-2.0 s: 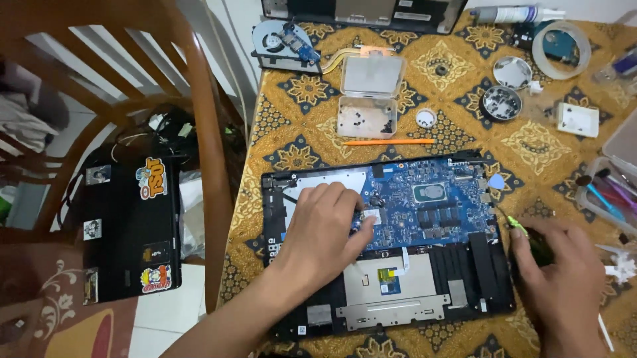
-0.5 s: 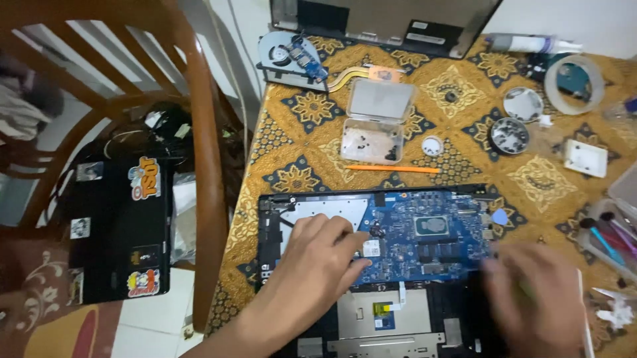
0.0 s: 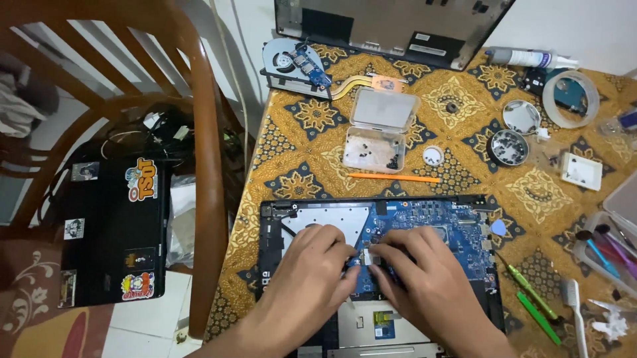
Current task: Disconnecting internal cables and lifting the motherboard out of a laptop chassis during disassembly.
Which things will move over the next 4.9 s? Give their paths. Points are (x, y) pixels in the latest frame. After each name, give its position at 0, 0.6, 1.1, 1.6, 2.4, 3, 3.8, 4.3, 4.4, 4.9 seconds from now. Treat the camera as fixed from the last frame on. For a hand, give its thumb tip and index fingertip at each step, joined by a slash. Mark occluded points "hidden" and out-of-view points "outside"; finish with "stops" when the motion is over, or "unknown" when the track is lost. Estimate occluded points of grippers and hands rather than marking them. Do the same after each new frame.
left hand: (358, 270)/(356, 254) (323, 260)/(340, 252) (327, 254)/(340, 250) (339, 250)/(344, 251) (359, 262)/(357, 243) (371, 265)/(363, 244) (372, 264)/(361, 244) (370, 265)/(361, 244) (371, 265)/(362, 243) (359, 267)/(349, 248)
right hand: (371, 266)/(371, 247) (368, 275)/(371, 243) (369, 269)/(371, 243) (371, 267)/(373, 241) (366, 267)/(370, 241) (402, 269)/(401, 246) (399, 272)/(397, 249) stops

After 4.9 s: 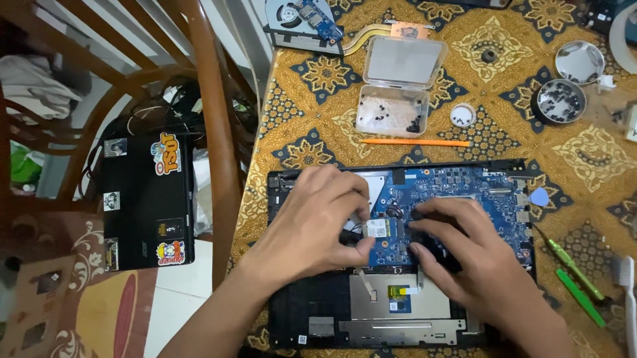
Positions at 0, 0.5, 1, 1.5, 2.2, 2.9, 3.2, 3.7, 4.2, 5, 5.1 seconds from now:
small Wi-Fi card with white label: (377, 228) (369, 219) (362, 211) (371, 214) stops
left hand: (370, 241)/(359, 221) (346, 219)/(354, 193) (357, 236)/(361, 222) (383, 266)/(360, 243) (390, 266)/(361, 242) (390, 267)/(361, 241) (389, 265)/(363, 237) (390, 265)/(364, 236) (389, 265)/(365, 237) (388, 264)/(364, 241) (389, 265)/(363, 242)
right hand: (413, 251)/(410, 224) (456, 238)/(456, 211) (511, 265)/(517, 236) (514, 280)/(528, 257) (520, 272)/(540, 246) (526, 196)/(524, 168) (535, 184)/(527, 170) (553, 195)/(525, 171) (554, 198)/(527, 180) (551, 188)/(526, 170) (552, 189)/(528, 172)

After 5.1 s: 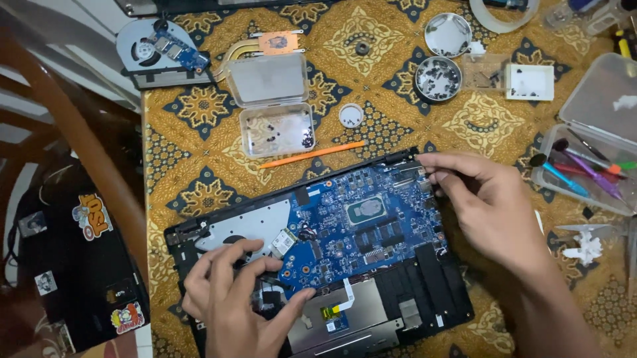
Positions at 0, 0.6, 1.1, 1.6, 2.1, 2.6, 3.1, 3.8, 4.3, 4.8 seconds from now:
left hand: (313, 288)/(283, 271) (311, 293)/(280, 266) (306, 297)/(280, 267) (303, 293)/(280, 268) (301, 292)/(279, 263) (321, 280)/(310, 241) (392, 231)/(360, 180) (400, 220)/(384, 168) (406, 222)/(395, 182) (333, 248)/(328, 207)
right hand: (440, 172)/(417, 159) (445, 190)/(436, 145) (436, 237)/(440, 200) (441, 223)/(434, 198) (451, 224)/(432, 199) (464, 266)/(459, 234) (455, 251)/(449, 224) (454, 253)/(448, 228) (456, 251)/(450, 228) (471, 248)/(461, 227)

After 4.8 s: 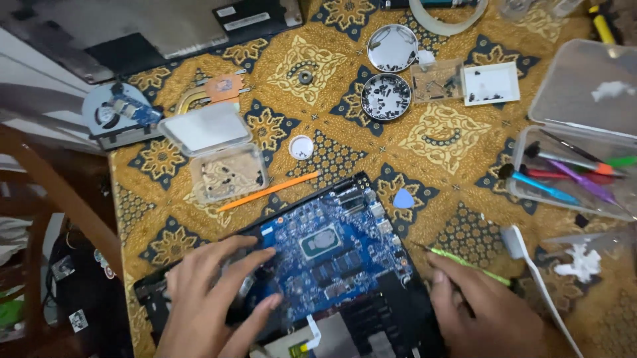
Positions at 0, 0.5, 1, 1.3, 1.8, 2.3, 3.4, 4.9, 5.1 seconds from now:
black taped laptop cable: hidden hidden hidden (242, 286) (224, 300) (230, 288) (245, 287) stops
left hand: (279, 294)/(274, 250) (224, 311)/(218, 280) (206, 338)/(209, 316) (176, 355)/(206, 314) outside (157, 321)/(145, 319) (69, 336)/(81, 316) (241, 275)/(216, 235) (234, 272)/(212, 229)
right hand: (442, 275)/(432, 250) (421, 272)/(416, 256) (300, 299)/(278, 288) (313, 286)/(290, 276) (255, 314)/(217, 303) (229, 312)/(198, 315) (421, 197)/(414, 181) (385, 231)/(381, 210) (385, 236)/(383, 217)

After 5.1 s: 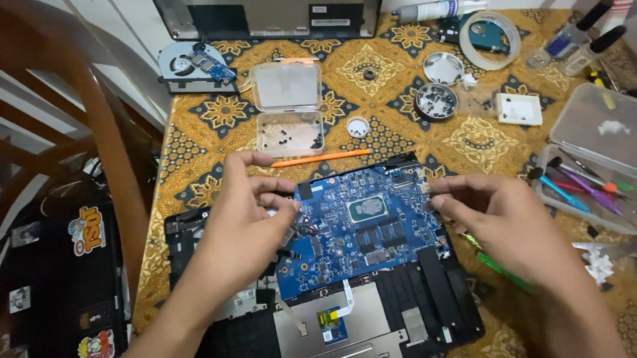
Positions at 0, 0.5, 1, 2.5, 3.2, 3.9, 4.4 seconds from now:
blue laptop motherboard: (362, 224) (369, 225) (372, 225) (359, 227) (355, 231) (374, 220) (388, 211)
left hand: (289, 207)/(274, 164) (294, 202)/(282, 180) (291, 197)/(272, 187) (288, 202)/(271, 189) (286, 203)/(276, 186) (288, 200)/(267, 189) (286, 198)/(262, 187)
right hand: (435, 201)/(427, 192) (434, 209)/(430, 197) (435, 209)/(430, 195) (441, 324)/(454, 307) (453, 235)/(448, 211) (424, 192)/(426, 190) (463, 237)/(425, 191)

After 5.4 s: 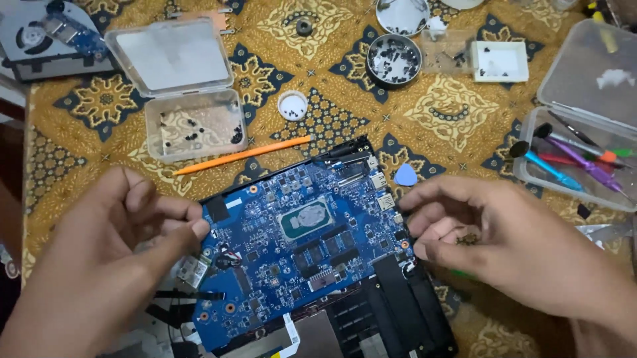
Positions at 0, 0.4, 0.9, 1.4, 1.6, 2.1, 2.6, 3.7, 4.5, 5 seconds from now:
blue laptop motherboard: (303, 241) (301, 241) (302, 244) (302, 243) (303, 242) (303, 242) (303, 243) (306, 239) (329, 219) (376, 184)
left hand: (206, 216)/(154, 201) (192, 223)/(133, 219) (196, 222)/(129, 225) (191, 226)/(123, 228) (194, 220)/(126, 229) (193, 220)/(125, 233) (199, 223)/(126, 226) (190, 234)/(113, 235) (155, 253)/(146, 233) (142, 349)/(134, 323)
right hand: (430, 234)/(397, 202) (399, 223)/(392, 215) (414, 238)/(393, 212) (432, 252)/(404, 236) (431, 245)/(404, 234) (417, 263)/(406, 244) (422, 259)/(410, 243) (412, 237)/(414, 230) (432, 204)/(457, 218) (448, 187)/(473, 199)

